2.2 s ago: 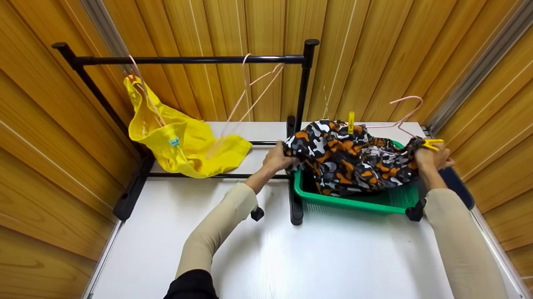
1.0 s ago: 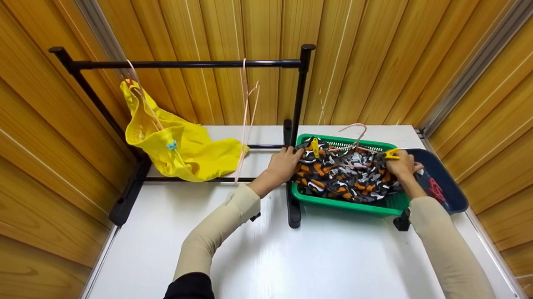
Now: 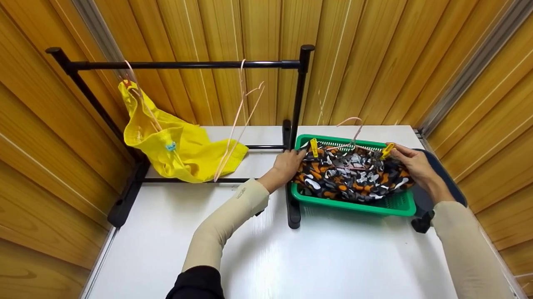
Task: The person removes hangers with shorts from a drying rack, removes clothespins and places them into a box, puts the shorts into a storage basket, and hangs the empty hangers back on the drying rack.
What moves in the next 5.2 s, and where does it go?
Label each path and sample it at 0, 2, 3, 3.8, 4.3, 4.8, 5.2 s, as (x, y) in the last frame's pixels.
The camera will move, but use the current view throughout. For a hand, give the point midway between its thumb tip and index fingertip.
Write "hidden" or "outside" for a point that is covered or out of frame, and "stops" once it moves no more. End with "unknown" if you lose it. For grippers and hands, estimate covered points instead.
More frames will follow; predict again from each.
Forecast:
yellow clothespin: (387, 151) hidden (437, 192) stops
right hand: (394, 149) (431, 176) (324, 146) (319, 154) (320, 154) (323, 152) (326, 148)

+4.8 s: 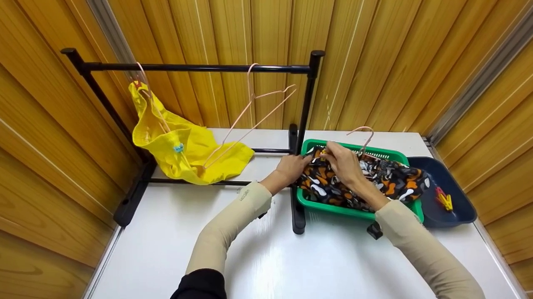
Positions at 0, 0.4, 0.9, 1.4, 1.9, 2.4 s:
yellow clothespin: (324, 153) (328, 150) (362, 154) (433, 166) hidden hidden
right hand: (330, 158) (334, 154) (364, 157) (436, 168) unknown

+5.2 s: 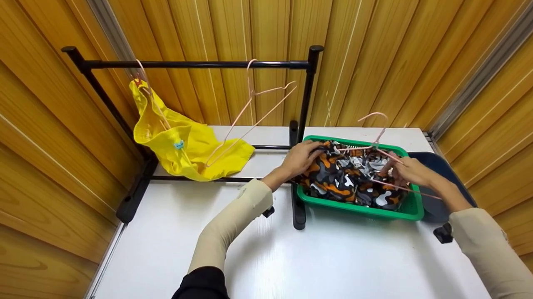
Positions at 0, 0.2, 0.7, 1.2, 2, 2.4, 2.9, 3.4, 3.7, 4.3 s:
pink wire hanger: (375, 159) (388, 159) (397, 160) (389, 159) (383, 166) (373, 170) (335, 153) (300, 133) (298, 140) (302, 128)
right hand: (391, 168) (402, 169) (414, 175) (408, 175) (410, 184) (395, 190) (348, 180) (307, 159) (307, 164) (304, 147)

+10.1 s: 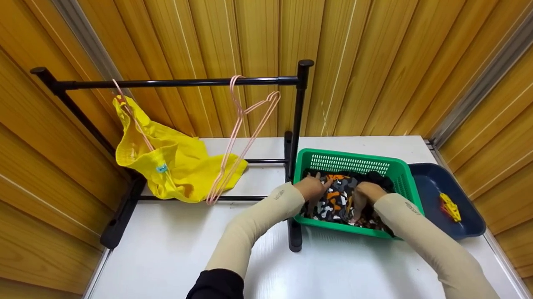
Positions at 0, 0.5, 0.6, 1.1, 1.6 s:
left hand: (328, 196) (331, 195) (331, 195) (279, 166) (145, 129)

